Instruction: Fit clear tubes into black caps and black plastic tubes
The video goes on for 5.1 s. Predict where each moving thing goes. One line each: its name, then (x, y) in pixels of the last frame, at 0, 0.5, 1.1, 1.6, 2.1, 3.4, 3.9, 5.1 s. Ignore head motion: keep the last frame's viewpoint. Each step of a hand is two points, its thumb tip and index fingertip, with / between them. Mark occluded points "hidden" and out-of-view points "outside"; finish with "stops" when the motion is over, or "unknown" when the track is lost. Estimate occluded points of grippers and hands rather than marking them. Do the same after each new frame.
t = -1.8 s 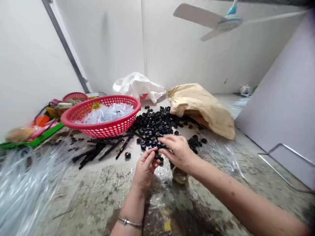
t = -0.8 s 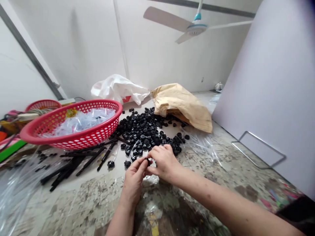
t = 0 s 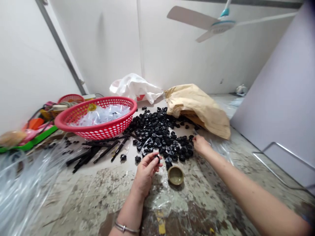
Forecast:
black plastic cap: (158, 158) (157, 157) (158, 157) (162, 159) (163, 160) (165, 167) (145, 165) (145, 165)
black plastic cap: hidden hidden hidden hidden hidden hidden (129, 157) (147, 153)
short clear tube: hidden hidden (190, 140) (181, 175) (182, 165) hidden (148, 150) hidden
left hand: (159, 158)/(159, 153) (157, 156)/(157, 151) (158, 157)/(159, 150) (162, 159)/(164, 153) (163, 159)/(165, 153) (166, 165)/(167, 160) (127, 153)/(127, 151) (145, 153)/(147, 148)
right hand: (193, 140)/(192, 140) (191, 144)/(190, 144) (196, 142)/(190, 141) (184, 177)/(187, 180) (183, 164)/(179, 166) (166, 163)/(166, 167) (154, 142)/(152, 145) (185, 169)/(179, 168)

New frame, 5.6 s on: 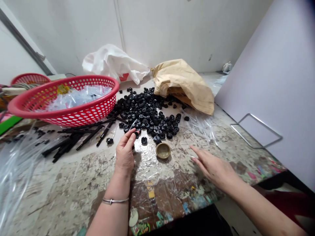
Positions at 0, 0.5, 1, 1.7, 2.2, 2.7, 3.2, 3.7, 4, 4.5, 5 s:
black plastic cap: (136, 134) (137, 133) (157, 152) (181, 188) (93, 194) (117, 150) (149, 144) (151, 148) (150, 148) (149, 148) (149, 150)
short clear tube: (196, 156) (221, 166) (222, 167) (194, 176) (169, 152) (166, 149) (161, 146) (156, 146) (154, 146) (153, 146) (143, 150)
left hand: (136, 135)/(134, 130) (138, 134)/(136, 128) (156, 148)/(161, 135) (184, 186)/(185, 182) (104, 188)/(79, 161) (121, 156)/(117, 143) (149, 146)/(148, 138) (149, 149)/(150, 142) (148, 149)/(150, 142) (147, 149)/(149, 142) (147, 151)/(149, 145)
right hand: (195, 158)/(190, 147) (221, 169)/(221, 155) (228, 164)/(219, 151) (201, 178)/(192, 160) (174, 149)/(174, 156) (163, 149)/(167, 158) (168, 147)/(166, 148) (159, 144)/(158, 148) (158, 143)/(157, 148) (157, 144)/(158, 150) (151, 148)/(156, 156)

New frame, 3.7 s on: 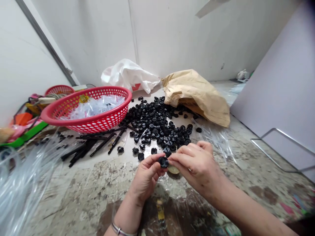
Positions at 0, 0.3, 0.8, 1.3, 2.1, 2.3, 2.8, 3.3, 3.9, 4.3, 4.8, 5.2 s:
black plastic cap: (163, 162) (163, 162) (161, 162) (161, 165) (136, 168) (132, 164) stops
black plastic cap: (154, 151) (154, 151) (154, 151) (154, 151) (154, 150) (154, 150) (154, 149) (147, 151) (151, 153) (158, 156) (161, 157) (161, 159)
short clear tube: (168, 161) (167, 161) (166, 161) (154, 163) (142, 164) hidden hidden hidden hidden hidden hidden hidden
short clear tube: hidden hidden hidden hidden hidden hidden hidden hidden (195, 134) (176, 164) (173, 160) (167, 159)
left hand: (161, 164)/(162, 155) (161, 163)/(162, 155) (159, 163)/(161, 155) (160, 166)/(161, 158) (115, 149)/(119, 144) (108, 150)/(111, 145) (137, 147)/(138, 144) (147, 152)/(148, 144) (151, 152)/(153, 146) (158, 157)/(158, 149) (159, 158)/(161, 150) (159, 160)/(161, 152)
right hand: (172, 159)/(171, 163) (171, 158)/(170, 163) (171, 159)/(171, 166) (165, 164)/(169, 173) (144, 164)/(142, 167) (136, 164)/(135, 167) (156, 146)/(156, 147) (196, 143)/(188, 140) (195, 136)/(190, 135) (181, 166)/(180, 167) (179, 160)/(174, 159) (173, 161)/(167, 160)

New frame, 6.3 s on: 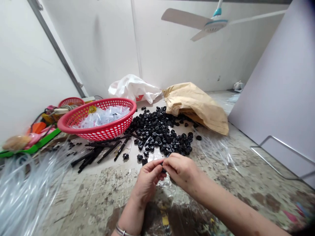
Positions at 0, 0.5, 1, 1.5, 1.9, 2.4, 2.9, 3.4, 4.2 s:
black plastic cap: (164, 170) (145, 182) stops
black plastic cap: hidden hidden (149, 158) (146, 156) (163, 158) (163, 152) (160, 152) (162, 153) (165, 153)
short clear tube: (155, 167) (150, 168) (150, 171) stops
short clear tube: hidden hidden hidden hidden hidden hidden (201, 144) (185, 168) (180, 173)
left hand: (162, 166)/(163, 161) (125, 161)/(123, 159) (130, 166)/(123, 163) (138, 153)/(133, 150) (164, 153)/(164, 150) (164, 147)/(164, 145) (161, 149)/(161, 146) (163, 151)/(163, 145) (165, 153)/(166, 146)
right hand: (164, 165)/(165, 173) (150, 149)/(150, 152) (153, 150)/(151, 151) (146, 156)/(146, 155) (170, 154)/(168, 147) (198, 146)/(198, 143) (202, 143)/(201, 143) (188, 165)/(186, 167) (183, 168)/(182, 172)

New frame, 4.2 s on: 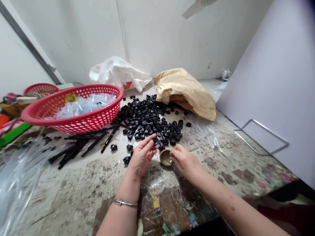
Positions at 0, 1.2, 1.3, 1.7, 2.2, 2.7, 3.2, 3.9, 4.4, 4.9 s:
black plastic cap: (155, 142) (166, 152) (166, 152) (162, 150) hidden hidden hidden hidden hidden hidden
black plastic cap: hidden hidden hidden hidden hidden hidden (159, 143) (154, 144) stops
short clear tube: (170, 159) (168, 146) (168, 146) hidden hidden hidden hidden hidden hidden hidden
short clear tube: hidden hidden hidden hidden hidden hidden hidden (181, 132) (197, 118) (172, 157)
left hand: (155, 141)/(155, 135) (165, 146)/(170, 147) (165, 147)/(170, 148) (161, 145)/(165, 144) (111, 155)/(109, 156) (114, 148)/(109, 145) (152, 135)/(152, 135) (151, 140)/(154, 137) (152, 140)/(153, 136) (154, 141)/(155, 136)
right hand: (173, 155)/(172, 159) (173, 147)/(169, 151) (173, 148)/(169, 153) (166, 145)/(162, 145) (147, 151)/(143, 154) (143, 140)/(140, 138) (155, 142)/(155, 134) (185, 132)/(183, 136) (195, 115)/(192, 118) (174, 155)/(175, 160)

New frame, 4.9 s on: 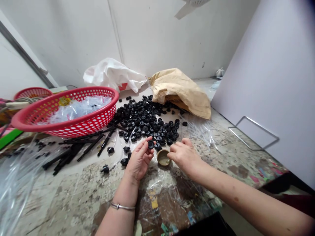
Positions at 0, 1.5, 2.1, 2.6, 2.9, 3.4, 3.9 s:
black plastic cap: (151, 144) (156, 151) (154, 151) (155, 152) (156, 152) (155, 153) (139, 137)
short clear tube: (168, 157) (156, 145) (157, 146) (157, 147) (155, 148) (150, 141) (145, 136)
left hand: (149, 142)/(151, 137) (154, 146)/(158, 146) (151, 143)/(155, 152) (153, 143)/(156, 153) (153, 144)/(156, 153) (152, 144)/(157, 153) (128, 137)/(137, 141)
right hand: (170, 155)/(172, 160) (160, 146)/(162, 150) (161, 146)/(162, 149) (160, 148)/(162, 152) (159, 149)/(161, 153) (157, 148)/(159, 153) (147, 136)/(143, 139)

